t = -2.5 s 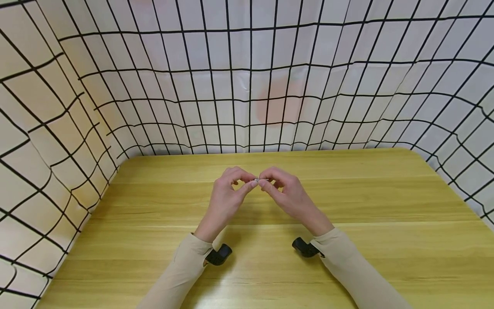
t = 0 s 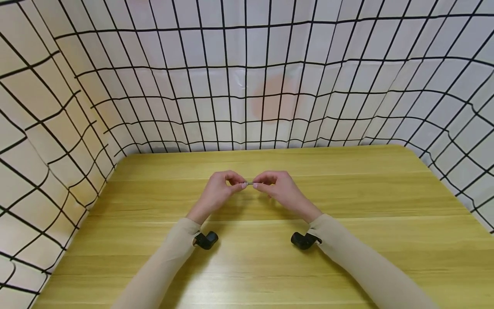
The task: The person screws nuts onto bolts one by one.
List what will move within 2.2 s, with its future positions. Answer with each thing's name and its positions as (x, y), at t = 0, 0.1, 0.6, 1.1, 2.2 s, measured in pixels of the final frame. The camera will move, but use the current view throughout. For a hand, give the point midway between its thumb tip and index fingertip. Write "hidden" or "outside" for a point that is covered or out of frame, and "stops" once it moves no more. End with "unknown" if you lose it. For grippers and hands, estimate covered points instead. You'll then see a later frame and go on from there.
small silver bolt: (250, 184) (250, 185) (248, 190) (248, 193) (249, 195)
small silver nut: (247, 184) (247, 185) (245, 190) (245, 193) (246, 195)
left hand: (256, 184) (255, 185) (254, 190) (254, 193) (255, 194)
right hand: (263, 184) (262, 185) (261, 190) (260, 192) (261, 194)

